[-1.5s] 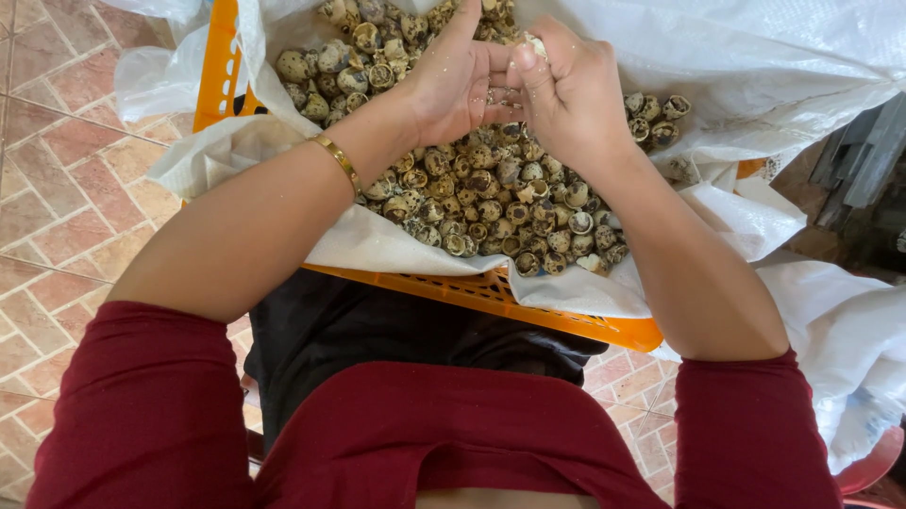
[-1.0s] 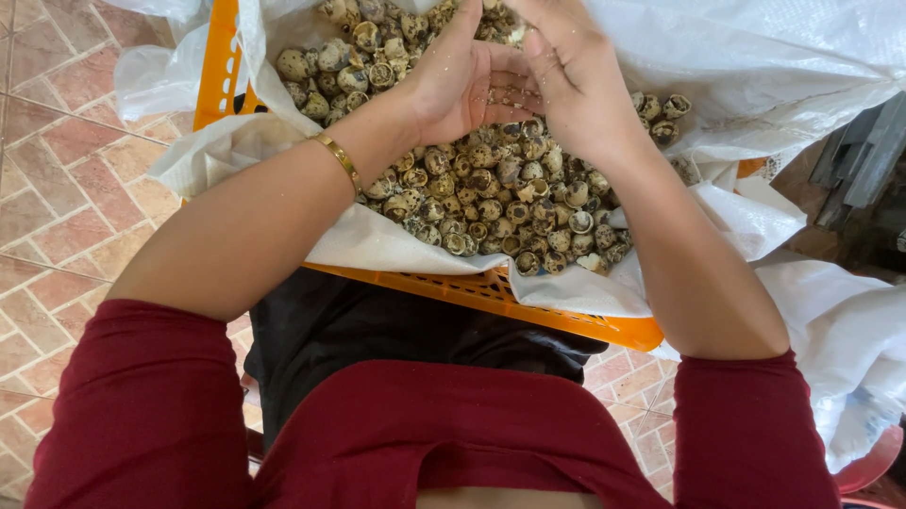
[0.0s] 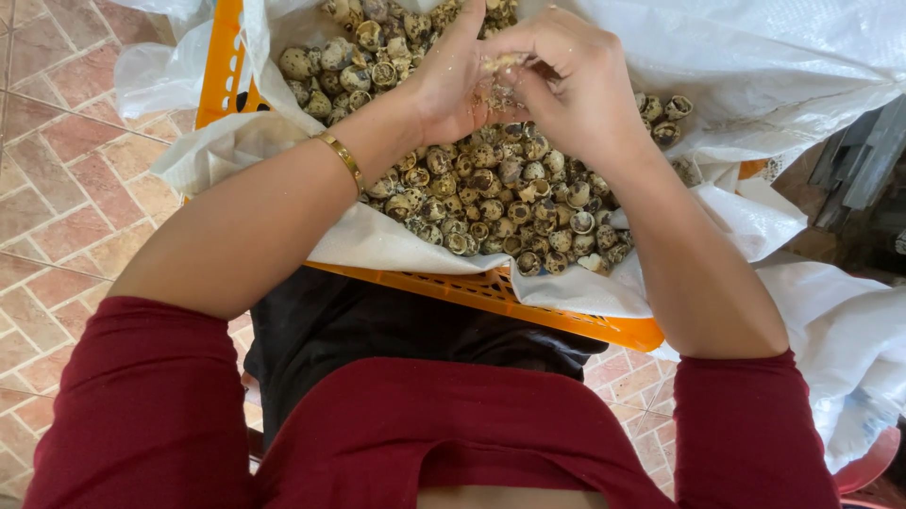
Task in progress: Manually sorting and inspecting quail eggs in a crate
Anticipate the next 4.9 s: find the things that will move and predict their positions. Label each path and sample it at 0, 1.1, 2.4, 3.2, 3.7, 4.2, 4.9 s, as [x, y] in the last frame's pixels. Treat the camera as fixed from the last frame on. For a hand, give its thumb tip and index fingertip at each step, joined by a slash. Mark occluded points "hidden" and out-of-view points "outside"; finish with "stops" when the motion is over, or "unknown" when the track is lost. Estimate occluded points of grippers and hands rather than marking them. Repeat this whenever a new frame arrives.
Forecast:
broken quail eggshell: [498, 65] [510, 48] hidden hidden hidden hidden hidden
left hand: outside/[553, 62] outside/[552, 67] outside/[487, 29] [510, 2]/[480, 35] [509, 13]/[534, 35] [524, 31]/[532, 19] [525, 18]/[532, 29]
right hand: [516, 59]/[489, 54] [514, 40]/[506, 48] [561, 1]/[559, 26] [481, 105]/[489, 99] [516, 29]/[517, 44] [514, 31]/[511, 24] [530, 17]/[543, 57]

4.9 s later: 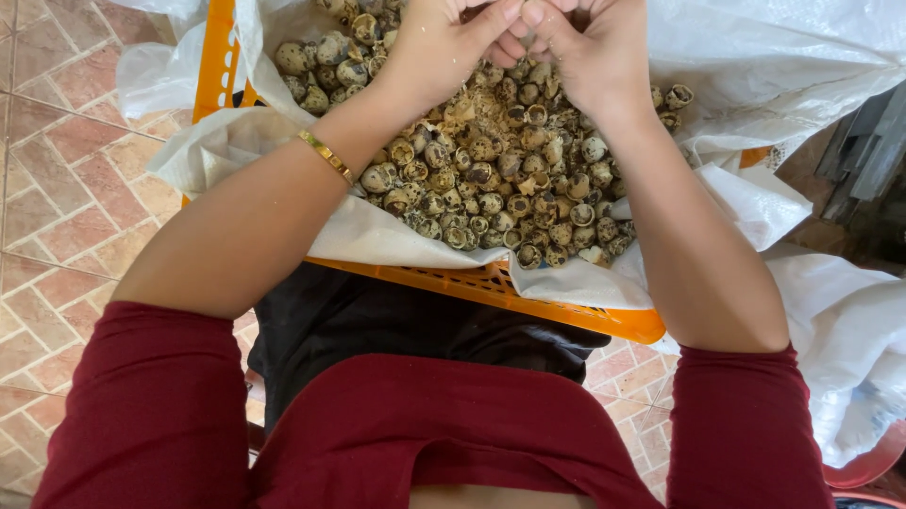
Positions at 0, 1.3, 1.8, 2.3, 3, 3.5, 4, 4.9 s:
handful of crushed shell bits: hidden hidden hidden [479, 82] [479, 93] [485, 99] [486, 100] hidden
left hand: [518, 6]/[526, 18] [514, 77]/[507, 93] [525, 78]/[484, 79] outside/[511, 73] outside/[524, 66] outside/[533, 88] outside/[524, 82] outside/[474, 37]
right hand: [523, 6]/[538, 46] [488, 93]/[562, 78] [486, 90]/[504, 99] [517, 42]/[499, 68] [490, 53]/[484, 74] [492, 83]/[540, 100] [506, 45]/[465, 52] [537, 11]/[539, 21]

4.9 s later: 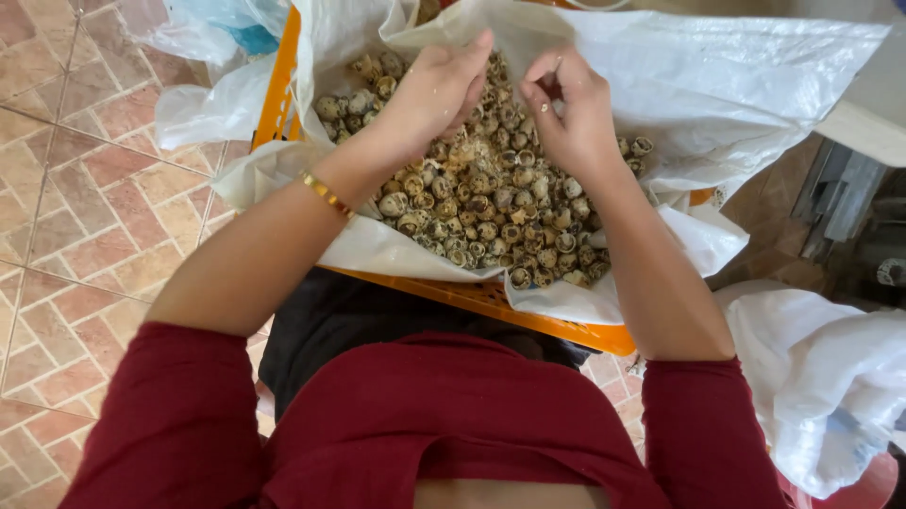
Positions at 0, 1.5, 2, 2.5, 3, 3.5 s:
left hand: [490, 41]/[477, 104] [502, 95]/[522, 126] [474, 91]/[470, 113] [500, 107]/[509, 118] [523, 107]/[512, 120] [504, 95]/[513, 70]
right hand: [525, 85]/[527, 93] [547, 112]/[534, 74] [538, 115]/[533, 92] [533, 115]/[519, 103] [527, 111]/[554, 90] [515, 143]/[537, 117]

